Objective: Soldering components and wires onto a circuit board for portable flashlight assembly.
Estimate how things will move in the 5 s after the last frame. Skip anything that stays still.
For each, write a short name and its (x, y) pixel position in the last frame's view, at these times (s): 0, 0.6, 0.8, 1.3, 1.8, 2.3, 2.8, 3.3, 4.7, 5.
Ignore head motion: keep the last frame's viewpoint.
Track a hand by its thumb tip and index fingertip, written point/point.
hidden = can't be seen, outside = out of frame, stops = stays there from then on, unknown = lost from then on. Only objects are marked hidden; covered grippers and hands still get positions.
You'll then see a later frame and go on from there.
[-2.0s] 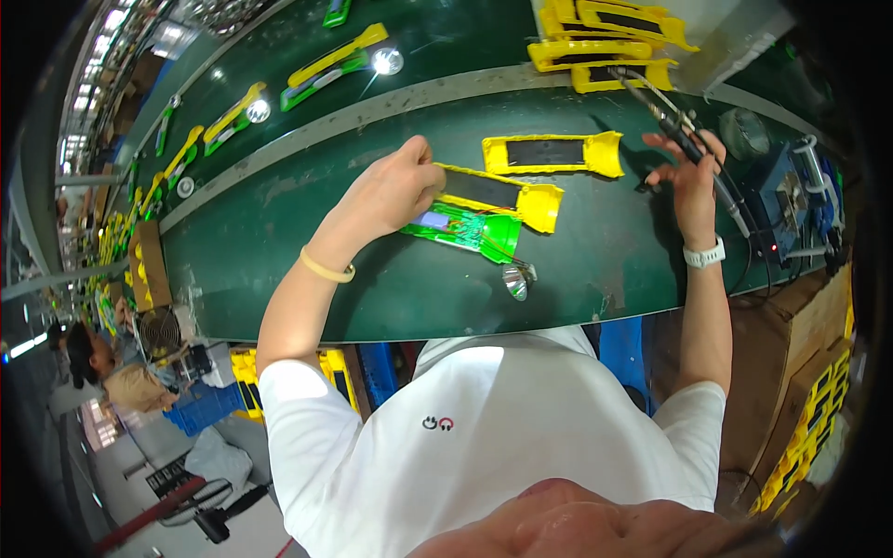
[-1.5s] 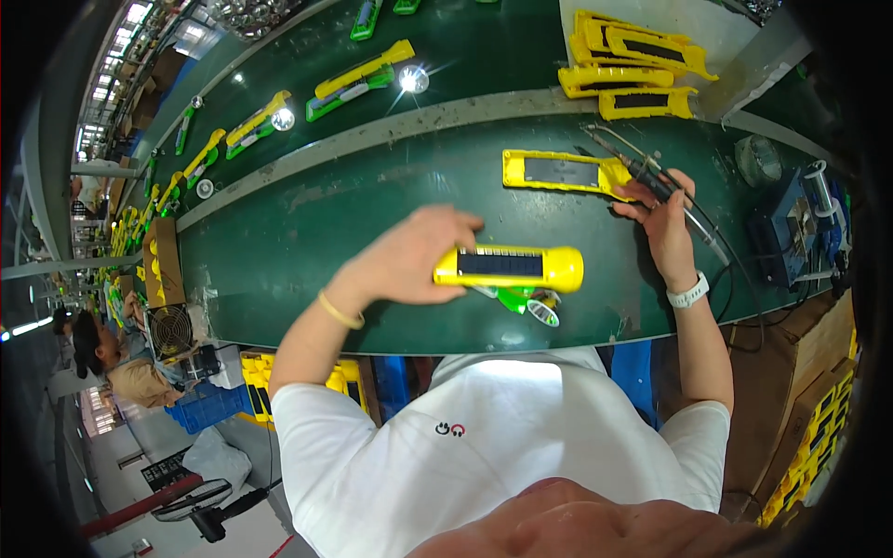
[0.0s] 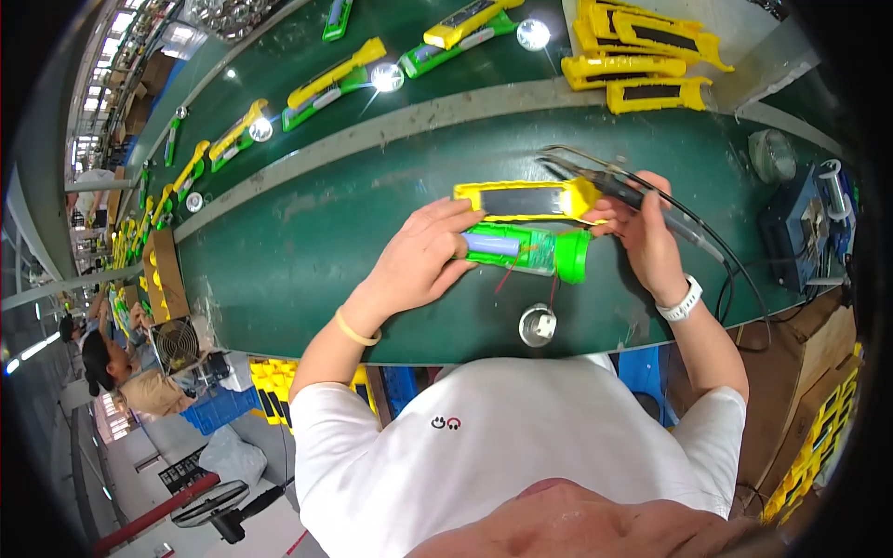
soldering iron with solder feeder: (635, 198) (664, 291) (654, 303) (661, 303) (666, 307) (656, 318) (653, 317) (662, 315) (674, 312) (704, 286)
green flashlight body with circuit board: (522, 250) (523, 259) (532, 265) (544, 266) (549, 269) (547, 266) (551, 264) (554, 264) (557, 260) (569, 262)
left hand: (466, 258)/(455, 244) (502, 276)/(517, 264) (525, 285)/(528, 277) (547, 287)/(549, 279) (542, 283)/(549, 280) (541, 279)/(544, 275) (541, 278)/(543, 272) (545, 279)/(538, 268) (543, 283)/(564, 275) (589, 251)/(602, 218)
right hand: (656, 193)/(632, 179) (668, 294)/(675, 273) (648, 301)/(661, 284) (655, 300)/(667, 286) (659, 302)/(669, 289) (641, 312)/(656, 303) (629, 311)/(648, 300) (649, 316)/(663, 298) (669, 311)/(679, 298) (711, 290)/(710, 274)

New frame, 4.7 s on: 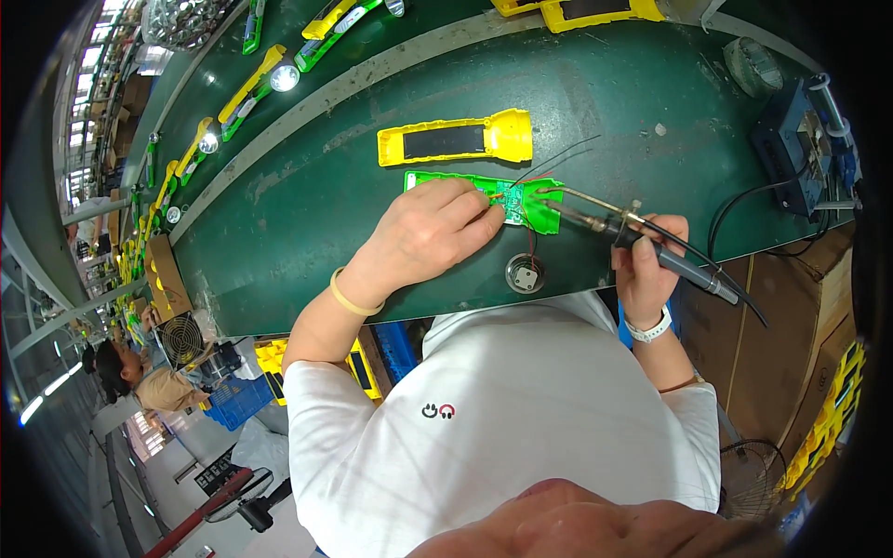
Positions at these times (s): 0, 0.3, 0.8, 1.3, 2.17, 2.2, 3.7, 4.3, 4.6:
soldering iron with solder feeder: (645, 246) (678, 211) (578, 92) (611, 177) (592, 186) (597, 186) (538, 176) (532, 177) (521, 167)
yellow flashlight shell with solar panel: (453, 139) (453, 139) (461, 134) (458, 157) (460, 158) (459, 159) (453, 161) stops
green flashlight body with circuit board: (490, 198) (499, 198) (449, 198) (408, 196) (413, 193) (413, 194) (432, 201) stops
left hand: (477, 226)/(497, 213) (523, 182)/(528, 142) (506, 191)/(512, 183) (456, 179)/(457, 172) (459, 174)/(458, 171) (459, 173)/(458, 171) (410, 159)/(412, 152) stops
right hand: (636, 244)/(650, 228) (687, 215)/(685, 197) (574, 88)/(577, 75) (593, 172)/(610, 159) (555, 188)/(574, 172) (563, 188)/(581, 172) (503, 173)/(527, 157) (496, 177)/(520, 163) (490, 171)/(511, 156)

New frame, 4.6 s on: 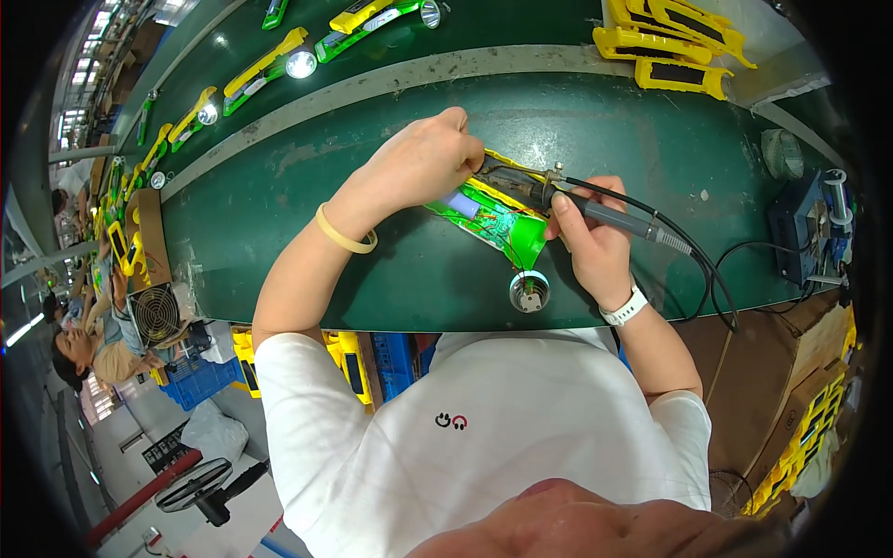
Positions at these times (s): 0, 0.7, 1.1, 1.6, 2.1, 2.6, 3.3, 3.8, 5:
soldering iron with solder feeder: (586, 208) (646, 220) (736, 53) (704, 226) (710, 247) (683, 243) (687, 245) (721, 236) (670, 262)
yellow flashlight shell with solar panel: (502, 181) (550, 199) (561, 202) (543, 198) (531, 198) outside (499, 3) stops
green flashlight body with circuit board: (484, 219) (485, 219) (483, 221) (480, 215) (514, 231) outside (484, 17) stops
yellow flashlight shell with solar panel: (699, 27) (699, 27) (687, 24) (648, 179) (632, 172) (625, 156) (609, 172) (547, 169) (547, 169)
green flashlight body with circuit board: hidden hidden outside outside outside outside (508, 96) (533, 222) (539, 222)
left hand: (464, 170)/(468, 165) (465, 168)/(469, 164) (465, 172)/(467, 168) (477, 156)/(483, 143) (462, 216)/(465, 180) outside (460, 106)/(476, 54) (452, 227)/(462, 177) (537, 238)/(545, 229)
right hand: (557, 205)/(576, 194) (634, 209)/(649, 196) (743, 53)/(738, 38) (711, 231)/(710, 194) (719, 272)/(720, 237) (689, 267)/(688, 235) (688, 246)/(678, 218) (738, 244)/(722, 218) (656, 256)/(672, 247)

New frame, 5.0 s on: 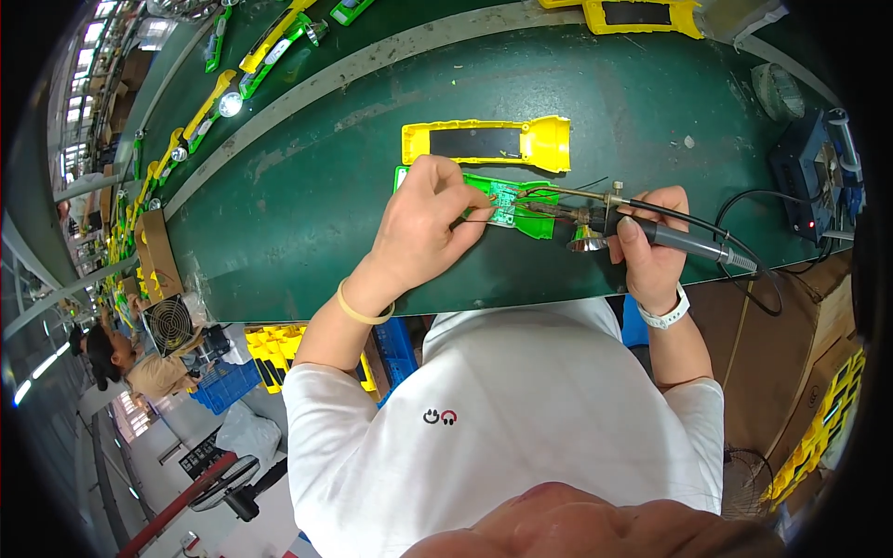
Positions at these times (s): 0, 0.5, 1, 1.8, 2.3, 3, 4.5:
soldering iron with solder feeder: (639, 229) (626, 233) (628, 220) (643, 215) (642, 220) (632, 221) (678, 204)
left hand: (478, 218)/(482, 208) (474, 218)/(476, 206) (475, 218)/(480, 207) (462, 214)/(446, 203) (481, 213)/(486, 205) (481, 216)/(497, 209) (484, 217)/(492, 196)
right hand: (619, 223)/(642, 210) (595, 229)/(625, 214) (598, 214)/(626, 203) (625, 210)/(641, 195) (626, 217)/(643, 202) (607, 217)/(630, 205) (678, 191)/(680, 187)

